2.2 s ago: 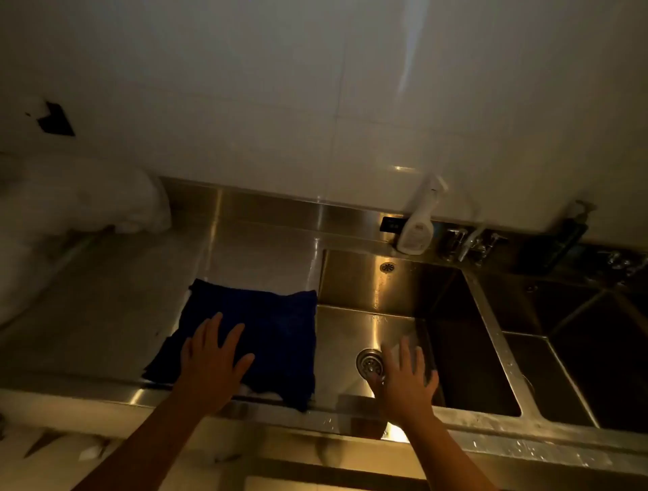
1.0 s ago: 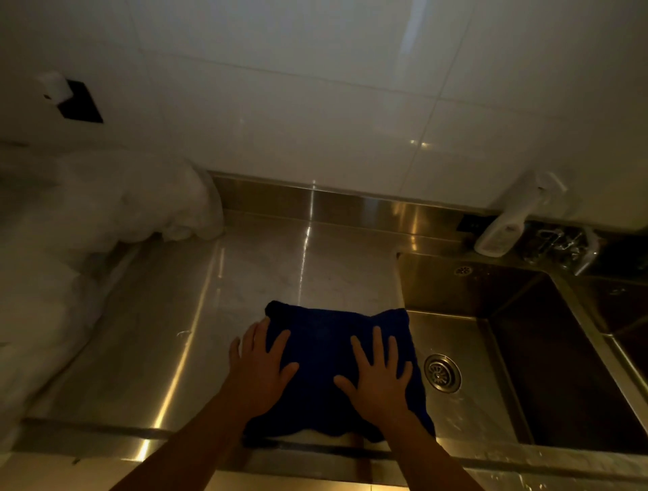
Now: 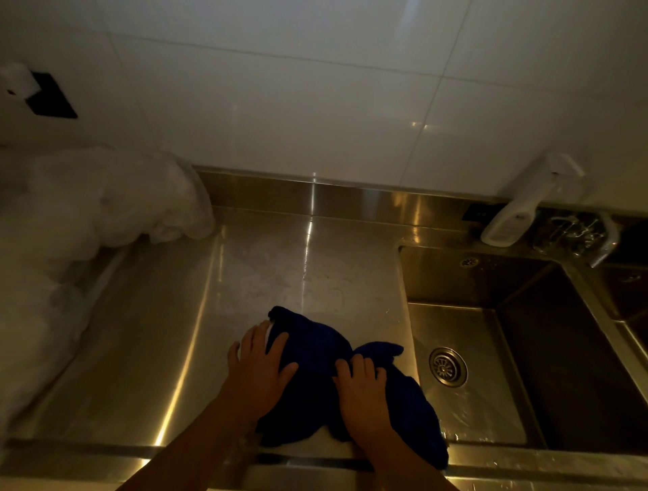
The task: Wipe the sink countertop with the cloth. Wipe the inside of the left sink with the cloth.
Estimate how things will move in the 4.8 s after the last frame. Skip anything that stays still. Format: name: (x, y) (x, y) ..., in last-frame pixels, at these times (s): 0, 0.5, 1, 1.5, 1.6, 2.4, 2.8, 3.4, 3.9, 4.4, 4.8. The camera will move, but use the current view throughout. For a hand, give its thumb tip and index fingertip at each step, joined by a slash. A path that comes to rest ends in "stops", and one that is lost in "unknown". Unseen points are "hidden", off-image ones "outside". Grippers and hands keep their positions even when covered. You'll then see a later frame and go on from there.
dark blue cloth: (342, 390) (366, 376) (434, 357) (496, 363) (507, 366) (527, 394) (495, 402) (480, 385) (480, 392) (478, 385) (467, 332)
left hand: (300, 358)/(283, 325) (348, 351)/(333, 320) (405, 344)/(392, 313) (458, 345)/(439, 313) (470, 345)/(449, 314) (488, 356)/(468, 328) (453, 353)/(437, 327) (437, 345)/(415, 338) (427, 358)/(407, 346) (423, 366)/(407, 344) (426, 360)/(407, 346)
right hand: (335, 403)/(342, 383) (371, 380)/(380, 362) (451, 353)/(454, 339) (520, 359)/(519, 344) (534, 359)/(528, 344) (545, 375)/(536, 366) (517, 406)/(502, 382) (477, 406)/(475, 371) (477, 399)/(485, 361) (477, 407)/(466, 372) (463, 338)/(461, 322)

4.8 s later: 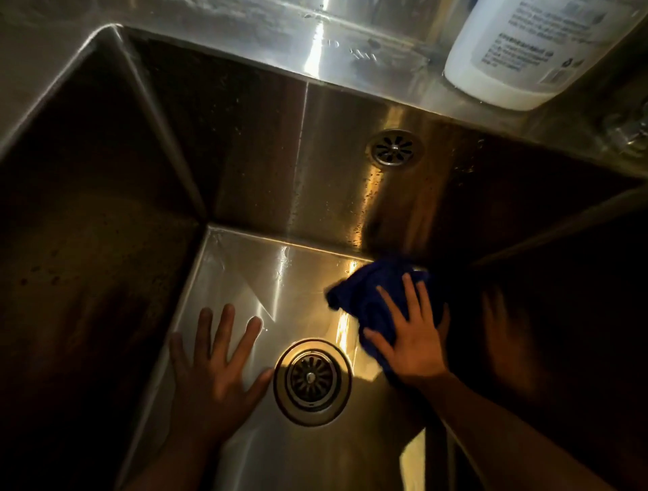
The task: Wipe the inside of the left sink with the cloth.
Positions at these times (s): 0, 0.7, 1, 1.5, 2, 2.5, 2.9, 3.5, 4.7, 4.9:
dark blue cloth: (390, 309) (379, 301) (377, 307) (272, 289) (255, 301) (255, 314) (219, 418) (197, 477) (406, 479) (403, 473)
left hand: (269, 367)/(252, 325) (266, 371)/(249, 323) (265, 370)/(249, 320) (259, 364)/(229, 321) (272, 298)/(246, 251) (284, 312)/(277, 261) (247, 444)/(249, 362) outside/(228, 446) (318, 438)/(318, 416) (265, 385)/(252, 346)
right hand: (366, 328)/(378, 292) (360, 309)/(378, 272) (338, 304)/(360, 267) (217, 285)/(246, 246) (338, 320)/(355, 282) (370, 373)/(378, 336) (372, 374)/(378, 338) (373, 372)/(378, 337) (334, 448)/(355, 399) outside/(373, 448)

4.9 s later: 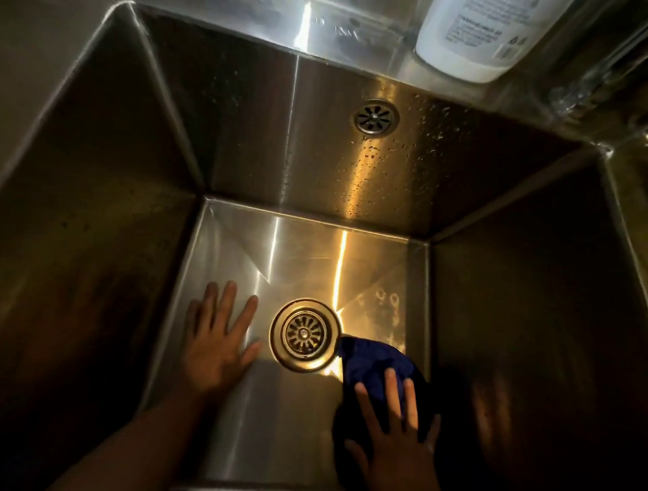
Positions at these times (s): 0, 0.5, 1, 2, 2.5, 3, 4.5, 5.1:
dark blue cloth: (385, 405) (377, 352) (383, 292) (235, 244) (234, 266) (220, 374) (342, 449) (389, 461)
left hand: (264, 335)/(250, 306) (256, 338)/(250, 298) (255, 345)/(250, 300) (246, 287)/(206, 249) (256, 282)/(255, 233) (211, 419)/(255, 363) (332, 465)/(371, 470) outside/(428, 467)
right hand: (345, 448)/(360, 387) (354, 337)/(365, 298) (366, 268)/(383, 237) (207, 225)/(216, 188) (351, 310)/(360, 279) (352, 310)/(361, 278) (348, 315)/(360, 281) (341, 319)/(355, 277)

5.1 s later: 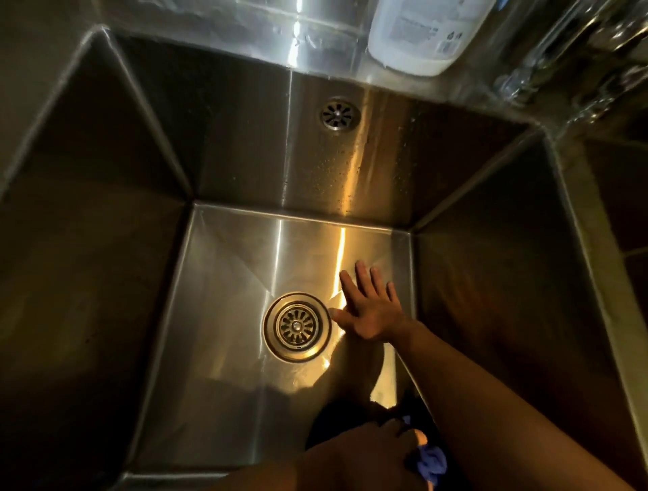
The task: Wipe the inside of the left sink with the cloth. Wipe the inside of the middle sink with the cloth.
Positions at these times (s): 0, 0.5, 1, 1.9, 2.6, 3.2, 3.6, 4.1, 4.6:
dark blue cloth: (380, 435) (270, 413) (336, 342) (321, 323) (308, 336) (404, 429) outside outside outside
left hand: outside/(419, 440) (261, 404)/(286, 376) (345, 348)/(343, 302) (255, 319)/(245, 285) (256, 317)/(244, 285) (264, 408)/(264, 384) (355, 472)/(356, 426) outside outside
right hand: (331, 310)/(342, 270) (366, 310)/(364, 325) (323, 320)/(318, 313) (288, 328)/(291, 310) (283, 316)/(281, 316) (390, 408)/(364, 401) unknown

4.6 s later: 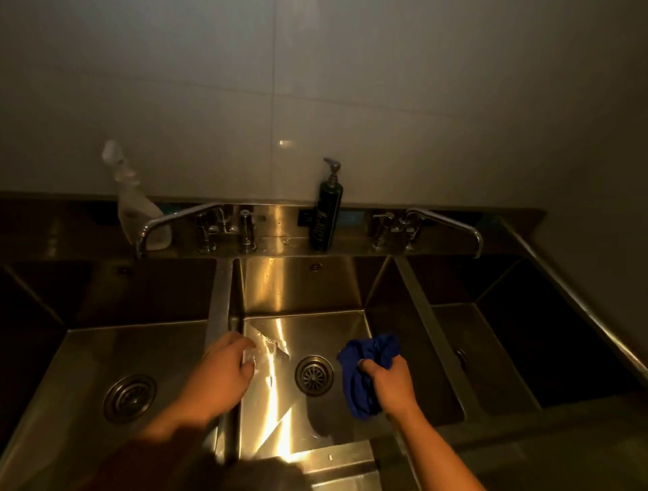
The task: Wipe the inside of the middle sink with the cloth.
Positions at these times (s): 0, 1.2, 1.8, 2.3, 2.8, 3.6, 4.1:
dark blue cloth: (364, 372) (357, 341) (356, 373) (354, 378) (348, 337) (326, 335) (266, 334)
left hand: (252, 356)/(260, 341) (300, 361)/(298, 354) (289, 373)/(277, 363) (285, 379)/(273, 365) (286, 381)/(275, 364) (285, 384)/(273, 363) (281, 373)/(254, 363)
right hand: (362, 366)/(365, 364) (359, 381)/(357, 359) (346, 384)/(345, 365) (343, 391)/(345, 372) (338, 345)/(338, 326) (313, 334)/(319, 318) (249, 345)/(254, 328)

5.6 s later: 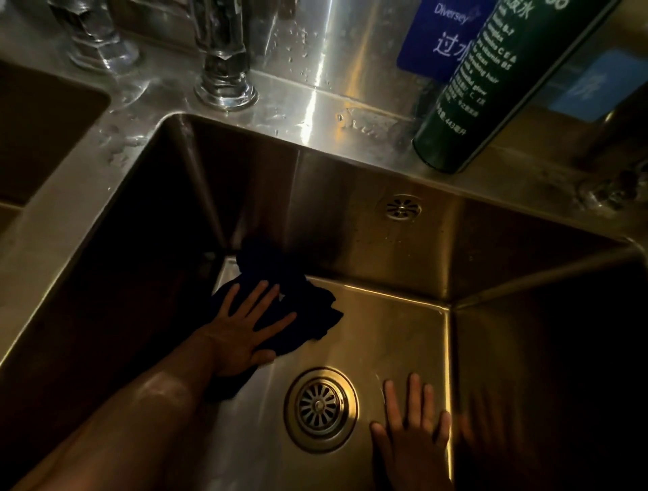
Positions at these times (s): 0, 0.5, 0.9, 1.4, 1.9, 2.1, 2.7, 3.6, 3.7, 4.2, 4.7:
dark blue cloth: (268, 314) (270, 379) (260, 428) outside (266, 417) (272, 350) (247, 364) outside outside outside (388, 360)
left hand: (277, 350)/(292, 308) (267, 426)/(295, 365) (263, 487)/(300, 445) (220, 487)/outside (244, 454)/(279, 419) (269, 382)/(295, 350) (256, 410)/(262, 351) outside outside (250, 399)/(242, 353) (250, 399)/(240, 354)
right hand: (377, 408)/(392, 373) (371, 426)/(387, 380) (374, 424)/(390, 378) (375, 413)/(387, 410) (375, 412)/(389, 401) (377, 413)/(390, 404) (373, 424)/(395, 383) (377, 421)/(392, 380) (380, 420)/(394, 378) outside/(378, 462) (356, 379)/(370, 333)

